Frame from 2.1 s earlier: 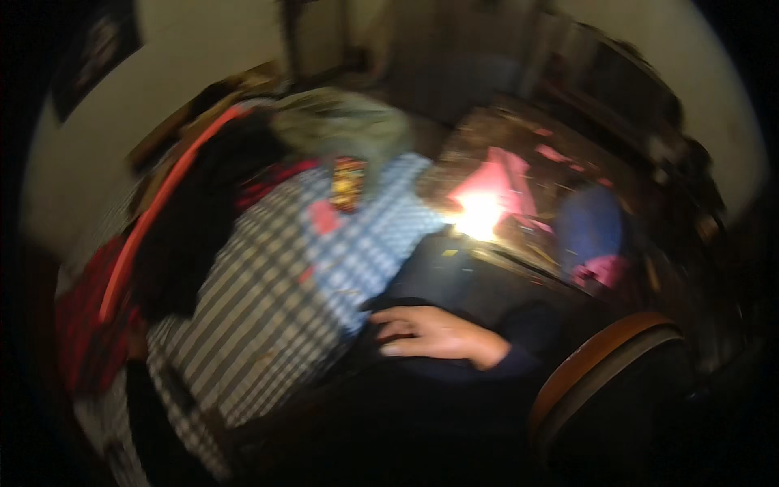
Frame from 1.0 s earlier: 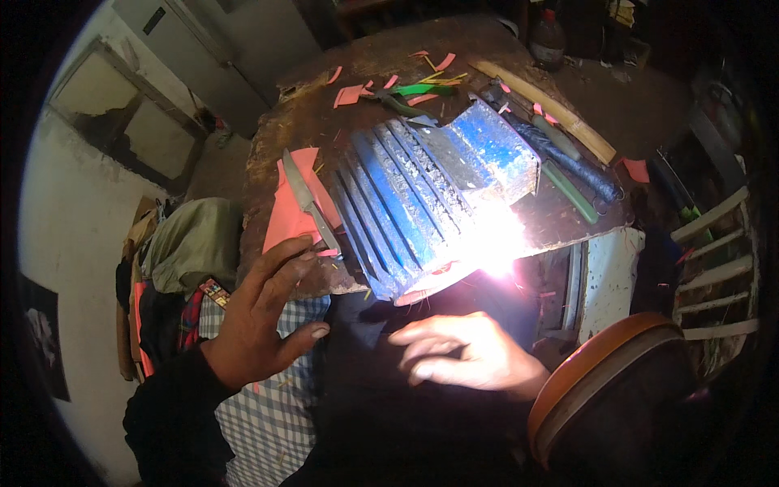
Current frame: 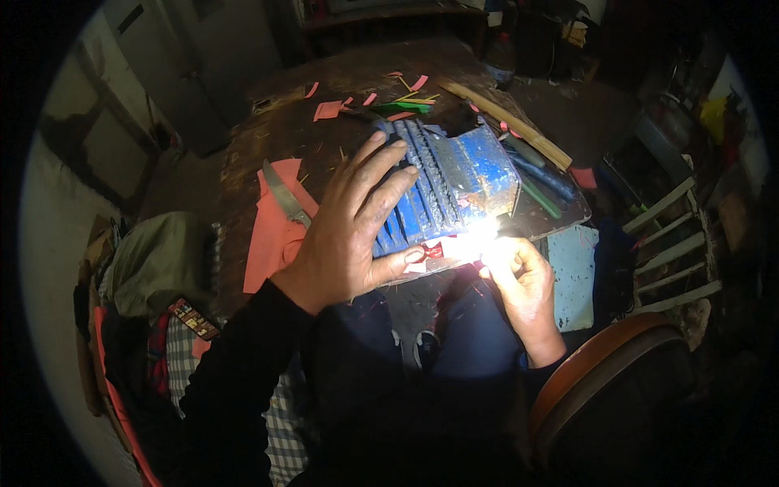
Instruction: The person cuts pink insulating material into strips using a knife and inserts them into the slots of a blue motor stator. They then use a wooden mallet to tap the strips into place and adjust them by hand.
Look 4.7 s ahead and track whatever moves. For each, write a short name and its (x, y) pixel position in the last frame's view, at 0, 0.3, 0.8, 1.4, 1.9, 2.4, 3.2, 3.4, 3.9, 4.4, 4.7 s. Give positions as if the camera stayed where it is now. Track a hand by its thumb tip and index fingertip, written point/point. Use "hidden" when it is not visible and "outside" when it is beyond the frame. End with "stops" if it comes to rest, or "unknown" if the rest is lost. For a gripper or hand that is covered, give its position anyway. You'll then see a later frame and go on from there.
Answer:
blue motor stator: (441, 189) (431, 191) (431, 183) (429, 174) (421, 189) stops
large steel knife: (286, 197) (286, 197) (286, 197) (286, 197) (286, 197) (301, 214) (326, 209) (314, 211) (300, 223) (261, 153) (277, 203)
long pink insulation sheet: (268, 228) (268, 228) (268, 228) (268, 228) (268, 228) (268, 228) (265, 210) (261, 209) (268, 193) stops
rectangular pink insulation strip: (290, 268) (290, 268) (290, 268) (290, 268) (290, 268) (290, 268) (290, 268) (290, 268) (294, 259) (254, 267) (228, 266)
left hand: (409, 251)/(417, 172) (407, 260)/(377, 177) (429, 282)/(433, 240) (435, 287)/(437, 247) (299, 305)/(285, 269) (282, 318)/(278, 292) (251, 274)/(252, 260) (248, 268)/(248, 255) (306, 319)/(297, 279) (244, 283)/(256, 273) (213, 281)/(225, 272)
right hand: (490, 259)/(489, 248) (490, 269)/(496, 257) (454, 253)/(444, 243) (458, 247)/(458, 240) (321, 275)/(305, 250) (320, 255)/(328, 219) (363, 312)/(363, 280) (355, 324)/(355, 291) (345, 311)/(344, 284) (290, 232)/(291, 204) (325, 292)/(327, 272)

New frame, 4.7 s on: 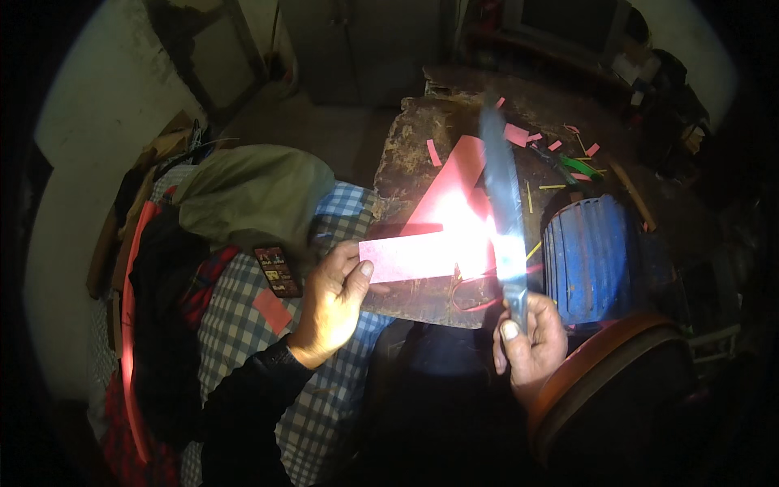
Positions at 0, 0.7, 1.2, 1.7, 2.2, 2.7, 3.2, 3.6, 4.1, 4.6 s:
large steel knife: (508, 225) (460, 330) (458, 326) (440, 344) (410, 390) (474, 349) (454, 219) stops
rectangular pink insulation strip: (408, 257) (437, 269) (436, 269) (437, 273) (435, 274) stops
thin copper wire: (524, 350) (524, 350) (524, 350) (524, 350) (524, 350) (524, 350) (519, 353) (515, 356) (537, 358) (541, 364)
left hand: (367, 261)/(384, 256) (429, 299)/(432, 284) (415, 351)/(434, 299) (416, 363)/(431, 298) (398, 356)/(420, 294) (393, 314)/(406, 306) (401, 316)/(414, 308) (441, 352)/(456, 347) (531, 341)/(554, 320) (549, 332)/(556, 315)
right hand: (502, 324)/(504, 304) (490, 363)/(488, 360) (485, 363)/(489, 367) (448, 400)/(461, 390) (434, 422)/(444, 413) (510, 407)/(503, 391) (438, 343)/(449, 307) (565, 358)/(577, 340) (539, 334)/(534, 332) (552, 323)/(544, 332)

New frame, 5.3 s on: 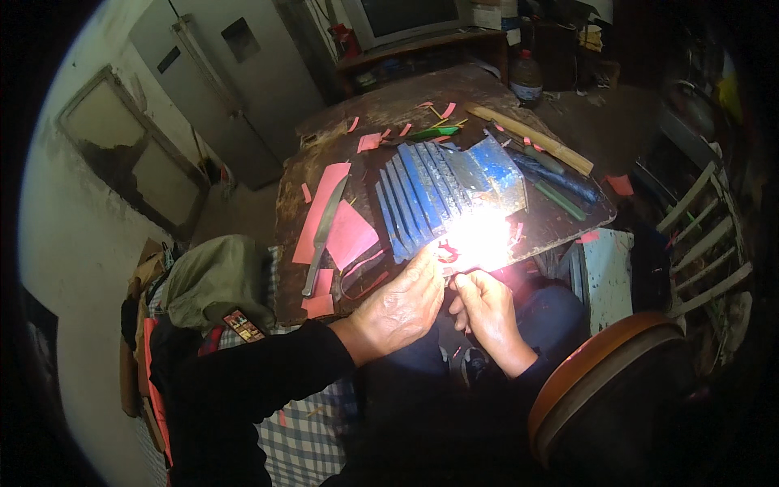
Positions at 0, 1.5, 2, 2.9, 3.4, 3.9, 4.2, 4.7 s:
small pink insulation piece: (318, 306) (318, 306) (325, 307) (436, 290) (458, 255) hidden hidden hidden
thin copper wire: (448, 282) (414, 301) hidden hidden (402, 301) hidden hidden hidden
left hand: (427, 305)/(435, 269) (377, 344)/(383, 326) (325, 324)/(318, 308) (428, 332)/(426, 308) (458, 336)/(460, 317) (450, 293)/(457, 256) (451, 286)/(456, 253) (440, 301)/(447, 266)
right hand: (460, 278)/(453, 289) (440, 309)/(441, 300) (468, 312)/(472, 296) (465, 296)/(466, 289) (468, 262)/(464, 257) (472, 266)/(470, 257) (478, 256)/(473, 246) (473, 254)/(470, 249)

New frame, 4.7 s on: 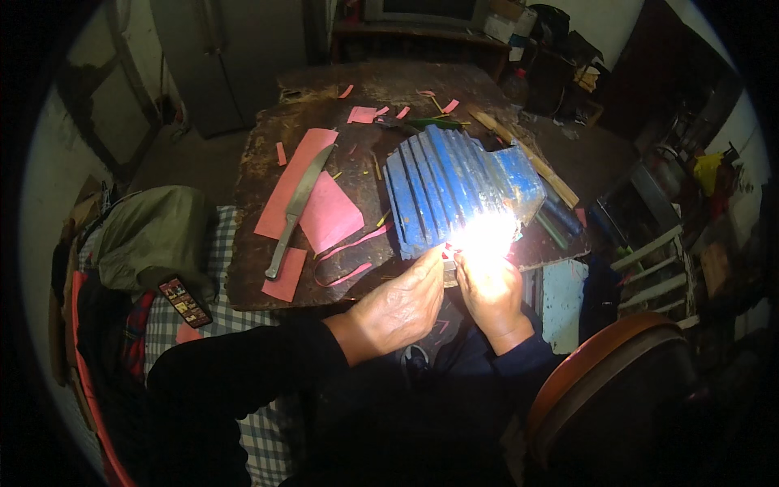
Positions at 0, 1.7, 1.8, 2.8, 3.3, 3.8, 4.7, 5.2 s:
thin copper wire: hidden hidden hidden (468, 277) (461, 284) (474, 310) (476, 279) (488, 282)
left hand: (424, 304)/(437, 269) (441, 313)/(455, 269) (440, 310)/(454, 267) (455, 307)/(468, 264) (447, 282)/(462, 241) (454, 290)/(469, 243) (505, 329)/(504, 281) (509, 341)/(510, 285)
right hand: (462, 261)/(462, 255) (465, 273)/(465, 261) (465, 273)/(465, 260) (475, 275)/(478, 272) (470, 270)/(469, 275) (476, 289)/(474, 296) (496, 262)/(497, 254) (491, 273)/(496, 263)

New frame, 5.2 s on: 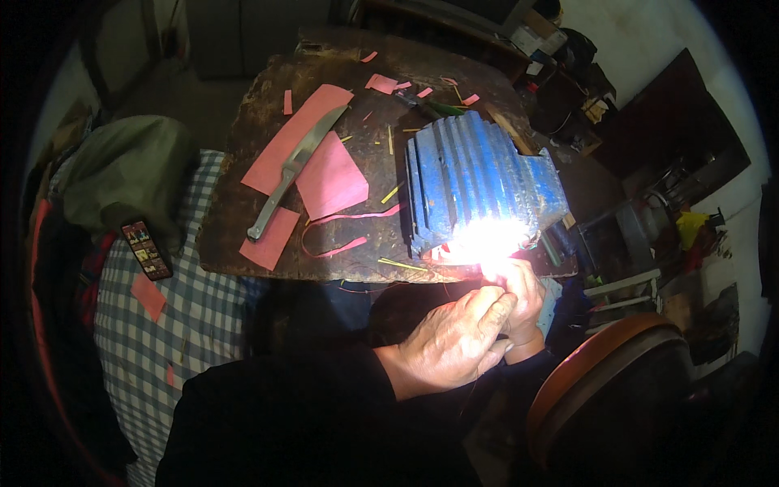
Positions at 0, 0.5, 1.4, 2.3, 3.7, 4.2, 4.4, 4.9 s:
thin copper wire: (487, 285) (491, 291) (492, 298) (505, 326) (469, 306) (463, 318) (465, 321) (478, 335)
left hand: (498, 348)/(514, 293) (490, 354)/(502, 307) (490, 365)/(499, 326) (489, 378)/(500, 342) (441, 288)/(463, 253) (440, 286)/(461, 249) (439, 286)/(460, 250) (449, 319)/(464, 283)
right hand: (487, 276)/(496, 267) (480, 275)/(486, 265) (487, 260)/(489, 255) (493, 255)/(494, 245) (489, 251)/(487, 237) (488, 250)/(486, 233) (486, 250)/(483, 232) (493, 255)/(496, 240)

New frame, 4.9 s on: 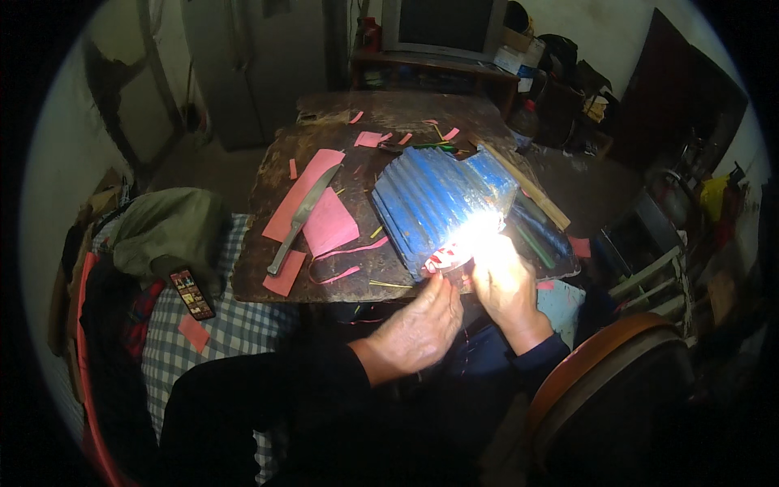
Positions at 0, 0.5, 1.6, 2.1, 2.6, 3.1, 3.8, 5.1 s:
blue motor stator: (441, 209) (440, 209) (437, 208) (438, 204) (438, 201) (449, 206) (458, 206) (423, 223)
square pink insulation sheet: hidden hidden hidden hidden (472, 228) (523, 290) (570, 246) (503, 190)
thin copper wire: (465, 338) (442, 309) (450, 321) (450, 321) (450, 321) (450, 321) (450, 321) hidden
left hand: (444, 330)/(454, 296) (452, 370)/(471, 347) (425, 409)/(455, 382) outside/(427, 468) outside/(394, 473) outside/(432, 444) (436, 216)/(459, 150) (447, 147)/(414, 142)
right hand: (475, 266)/(472, 252) (480, 268)/(479, 262) (452, 239)/(462, 231) (452, 248)/(454, 239) (428, 249)/(430, 248) (512, 293)/(523, 283) (558, 274)/(569, 260) (514, 292)/(518, 273)

